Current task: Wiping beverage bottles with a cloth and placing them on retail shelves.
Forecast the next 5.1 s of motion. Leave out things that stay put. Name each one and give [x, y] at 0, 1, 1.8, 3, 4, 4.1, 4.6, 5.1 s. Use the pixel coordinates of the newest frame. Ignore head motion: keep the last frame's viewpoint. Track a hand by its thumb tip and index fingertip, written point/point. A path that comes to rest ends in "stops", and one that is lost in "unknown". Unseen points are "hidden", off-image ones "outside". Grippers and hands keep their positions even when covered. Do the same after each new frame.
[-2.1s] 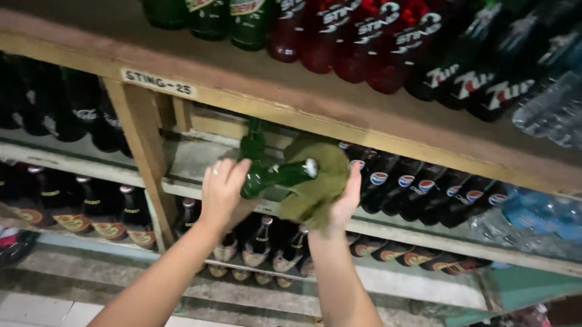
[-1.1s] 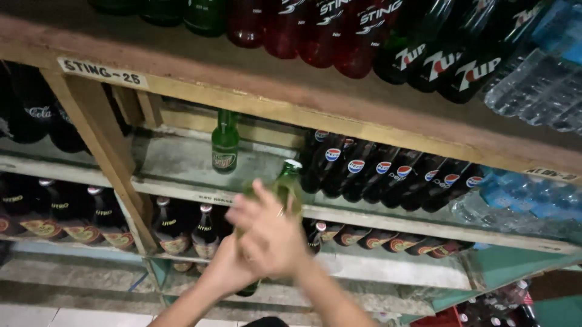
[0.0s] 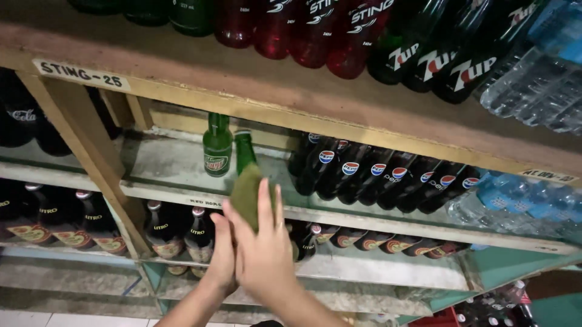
olive green cloth: [246, 195] [281, 242] [309, 250] [295, 259] [280, 190] [292, 190] [300, 176] [272, 204]
green Mountain Dew glass bottle: [247, 200] [246, 207] [274, 167] [272, 144] [263, 149] stops
green Mountain Dew glass bottle: [216, 147] [216, 147] [216, 147] [216, 147] [244, 188] [251, 196] [267, 225] [286, 209]
left hand: [215, 217]/[251, 198] [244, 219]/[255, 199] [283, 173]/[266, 178] [287, 159]/[260, 114] [236, 205]/[236, 166] [245, 217]/[242, 175] [269, 270]/[267, 213] [268, 286]/[271, 234]
right hand: [231, 233]/[224, 201] [288, 248]/[280, 220] [342, 241]/[317, 227] [328, 245]/[307, 232] [297, 180]/[303, 170] [319, 173]/[323, 163] [271, 212]/[263, 188] [259, 241]/[252, 222]

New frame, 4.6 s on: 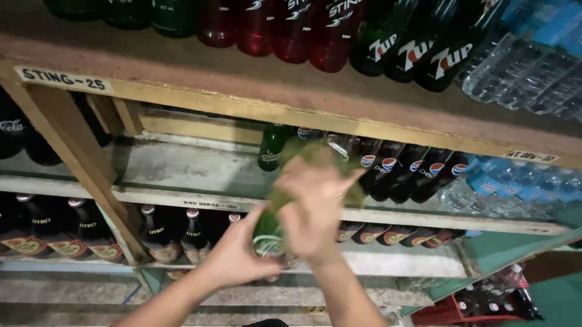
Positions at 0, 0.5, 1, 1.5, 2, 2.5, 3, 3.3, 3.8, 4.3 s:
olive green cloth: [314, 168] [285, 198] [274, 219] [310, 186] [265, 221] [267, 245] [292, 260] [299, 243] [332, 259] [318, 270]
green Mountain Dew glass bottle: [282, 218] [302, 201] [282, 204] [280, 233] [266, 196] [251, 205] [262, 201] [266, 203] [249, 146] [245, 148]
left hand: [282, 263]/[277, 208] [280, 280]/[280, 229] [229, 229]/[263, 215] [266, 242]/[276, 240] [222, 223]/[252, 200] [217, 184]/[239, 192] [197, 190]/[226, 189] [218, 170]/[241, 178] [252, 122]/[255, 116] [250, 115]/[233, 102]
right hand: [288, 204]/[276, 182] [273, 234]/[265, 217] [243, 274]/[246, 242] [337, 171]/[292, 166] [253, 247]/[262, 205] [263, 280]/[258, 240] [319, 275]/[295, 243] [314, 293]/[287, 262] [365, 276]/[343, 258] [339, 244]/[313, 224]

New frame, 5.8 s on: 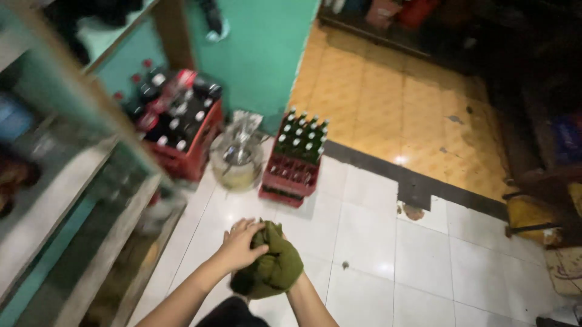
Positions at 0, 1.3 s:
left hand: [265, 250]/[262, 225] [294, 182]/[293, 178]
right hand: [280, 237]/[273, 232] [304, 182]/[307, 177]

